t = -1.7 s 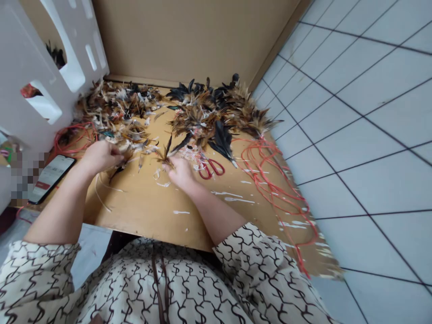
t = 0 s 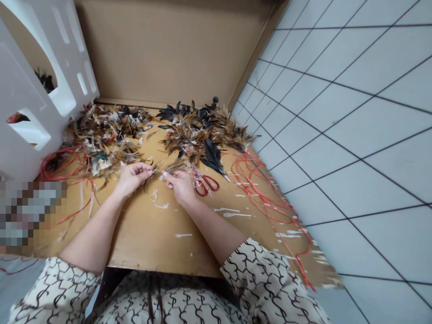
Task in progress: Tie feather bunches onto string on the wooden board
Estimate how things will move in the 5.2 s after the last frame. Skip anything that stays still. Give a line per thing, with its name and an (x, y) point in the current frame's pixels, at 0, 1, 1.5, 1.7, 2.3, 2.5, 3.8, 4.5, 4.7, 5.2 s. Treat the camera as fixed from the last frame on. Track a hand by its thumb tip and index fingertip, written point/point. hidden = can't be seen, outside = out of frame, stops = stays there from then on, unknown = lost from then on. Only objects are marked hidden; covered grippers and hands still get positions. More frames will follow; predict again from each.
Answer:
small bunch of brown and black feathers: (174, 167) (174, 168) (177, 167) (178, 167) (180, 165) (181, 164) (187, 163) (173, 169) stops
slender dark feather: (150, 173) (157, 181) (157, 177) (158, 178) (161, 176) (161, 176) (158, 159) (165, 169) (166, 169) hidden
left hand: (157, 173)/(152, 171) (167, 176)/(161, 174) (161, 173)/(156, 171) (154, 166)/(151, 168) (162, 177)/(160, 175) (156, 174)/(158, 170) (155, 172)/(152, 170) (167, 179)/(159, 177) (168, 180)/(160, 178) (171, 179)/(161, 178)
right hand: (160, 172)/(166, 179) (162, 172)/(168, 180) (164, 170)/(171, 180) (165, 170)/(172, 180) (167, 168)/(175, 178) (168, 168)/(177, 177) (172, 166)/(182, 176) (162, 173)/(166, 181) stops

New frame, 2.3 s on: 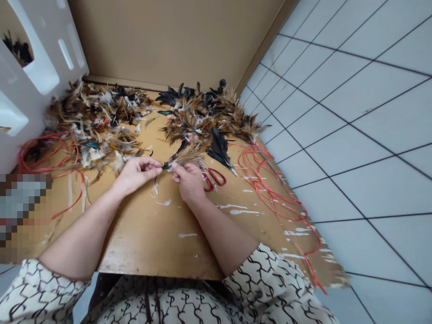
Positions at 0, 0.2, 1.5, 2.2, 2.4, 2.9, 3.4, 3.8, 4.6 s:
small bunch of brown and black feathers: (185, 157) (186, 155) (193, 155) (176, 162) (176, 162) (175, 162) (175, 161) (181, 160) (177, 163)
slender dark feather: (163, 169) (163, 169) (159, 150) (167, 162) (168, 161) hidden hidden hidden hidden
left hand: (164, 171)/(161, 168) (156, 167)/(159, 162) (156, 165)/(151, 163) (169, 174)/(160, 171) (171, 174)/(161, 172) (175, 174)/(162, 172) (168, 175)/(161, 176) (146, 156)/(142, 155) (142, 160)/(142, 162)
right hand: (169, 161)/(178, 171) (171, 160)/(180, 171) (175, 158)/(186, 169) (163, 166)/(168, 175) (163, 167)/(169, 177) (161, 167)/(166, 176) (161, 168)/(165, 175) (164, 164)/(169, 177) (162, 167)/(166, 178)

